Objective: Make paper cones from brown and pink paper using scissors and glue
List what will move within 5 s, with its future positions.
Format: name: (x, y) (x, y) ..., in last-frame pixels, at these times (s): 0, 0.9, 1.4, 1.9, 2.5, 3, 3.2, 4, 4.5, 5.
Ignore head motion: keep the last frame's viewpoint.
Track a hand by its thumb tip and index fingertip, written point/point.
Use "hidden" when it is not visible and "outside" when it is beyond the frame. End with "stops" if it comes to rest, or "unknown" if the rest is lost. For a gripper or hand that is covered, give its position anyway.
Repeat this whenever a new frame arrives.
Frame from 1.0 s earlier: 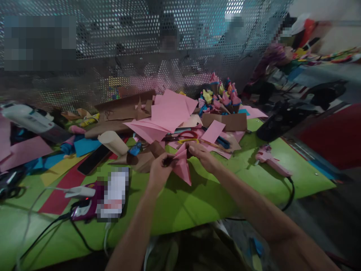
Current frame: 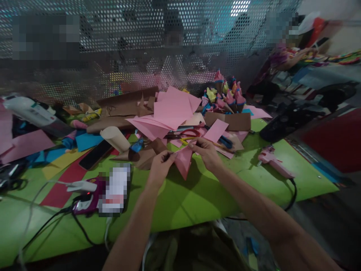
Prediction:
left hand: (179, 154)/(177, 158) (176, 151)/(175, 152) (181, 156)/(180, 148) (182, 157)/(181, 151) (181, 156)/(180, 158) (179, 157)/(179, 159) (181, 157)/(181, 160) (177, 158)/(177, 162) (177, 155)/(177, 159) (181, 160)/(179, 160)
right hand: (187, 144)/(189, 146) (186, 147)/(186, 150) (183, 152)/(185, 149) (184, 157)/(188, 153) (183, 159)/(185, 155) (182, 155)/(183, 150) (181, 152)/(184, 152) (186, 147)/(186, 144) (182, 153)/(183, 154) (182, 153)/(184, 154)

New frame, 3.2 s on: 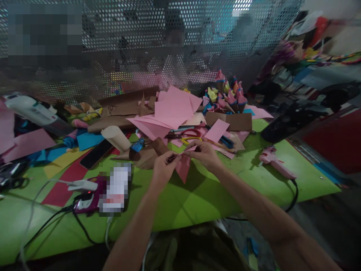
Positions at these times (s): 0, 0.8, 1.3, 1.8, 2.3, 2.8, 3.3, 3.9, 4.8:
folded pink paper: (183, 165) (181, 166) (179, 161) (182, 160) (182, 155) (182, 155) (181, 164) (172, 157) (182, 154)
left hand: (181, 157)/(181, 160) (178, 158)/(177, 162) (177, 154)/(177, 159) (181, 160)/(179, 160) (183, 166)/(180, 164) (179, 155)/(180, 159) (178, 156)/(179, 158) (166, 150)/(167, 151) (175, 154)/(172, 152)
right hand: (182, 152)/(185, 152) (186, 146)/(187, 144) (182, 152)/(184, 154) (183, 152)/(185, 154) (186, 148)/(188, 149) (184, 150)/(187, 151) (181, 156)/(182, 159) (185, 149)/(185, 148) (185, 150)/(189, 147)

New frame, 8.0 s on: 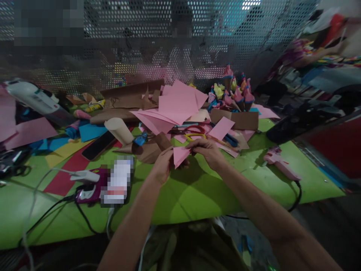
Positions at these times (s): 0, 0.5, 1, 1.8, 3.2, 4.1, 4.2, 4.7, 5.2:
folded pink paper: (180, 156) (180, 151) (178, 147) (180, 149) (182, 144) (178, 146) (175, 144) (174, 140) (176, 139)
left hand: (178, 152)/(183, 151) (186, 150)/(182, 153) (182, 147)/(178, 149) (185, 150)/(182, 149) (175, 143)/(172, 151) (175, 143)/(178, 143) (173, 141)/(176, 142) (174, 140)/(179, 140) (176, 142)/(177, 142)
right hand: (192, 151)/(187, 148) (190, 148)/(185, 143) (191, 145)/(189, 141) (190, 144)/(189, 147) (186, 152)/(189, 149) (174, 160)/(181, 165) (175, 160)/(182, 164) (179, 153)/(182, 156) (175, 155)/(177, 155)

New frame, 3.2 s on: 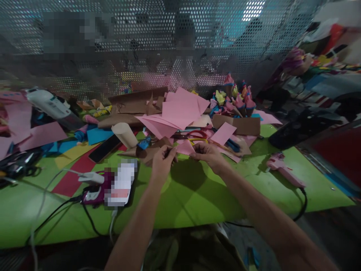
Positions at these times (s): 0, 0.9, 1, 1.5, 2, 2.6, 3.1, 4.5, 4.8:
folded pink paper: (184, 148) (181, 149) (178, 148) (177, 144) (179, 143) (184, 146) (189, 156) stops
left hand: (178, 147)/(175, 155) (178, 147)/(180, 147) (176, 145)/(179, 146) (177, 144)/(181, 144) (179, 146)/(180, 146) (183, 148)/(183, 147) (187, 155)/(187, 161) (180, 150)/(180, 157) (181, 152)/(182, 156)
right hand: (188, 155)/(192, 153) (177, 164)/(184, 169) (177, 164)/(184, 168) (182, 157)/(185, 160) (178, 159)/(179, 159) (188, 147)/(190, 148) (190, 148)/(191, 145) (192, 149)/(193, 150) (191, 151)/(192, 152)

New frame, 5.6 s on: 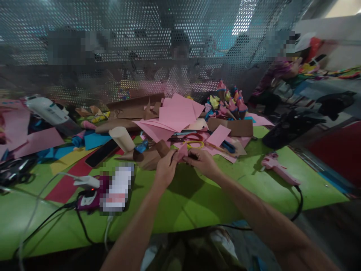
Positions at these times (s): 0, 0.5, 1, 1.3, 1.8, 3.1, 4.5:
folded pink paper: (182, 154) (183, 155) (185, 149) (187, 150) (189, 145) (183, 152) (180, 150)
left hand: (178, 153)/(180, 157) (179, 154)/(179, 161) (179, 154)/(178, 162) (179, 155)/(178, 163) (179, 154)/(176, 164) (183, 154)/(181, 159) (181, 156)/(181, 154)
right hand: (183, 157)/(191, 162) (183, 154)/(190, 159) (182, 157)/(186, 160) (180, 158)/(183, 158) (186, 150)/(191, 155) (181, 156)/(188, 160) (187, 154)/(183, 145)

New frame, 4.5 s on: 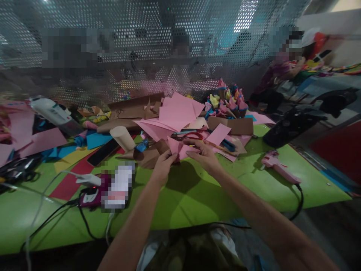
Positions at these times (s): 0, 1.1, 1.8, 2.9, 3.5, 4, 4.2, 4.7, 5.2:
folded pink paper: (179, 149) (178, 151) (187, 153) (181, 156) (176, 158) stops
left hand: (180, 154)/(180, 153) (180, 153)/(178, 155) (183, 156)/(187, 155) (176, 150)/(174, 153) (173, 148)/(170, 154) (172, 148)/(171, 153) (172, 148)/(172, 153) (180, 152)/(177, 155) (173, 150)/(174, 156)
right hand: (186, 153)/(183, 143) (186, 155)/(180, 150) (186, 151)/(189, 148) (184, 152)/(187, 154) (180, 157)/(183, 160) stops

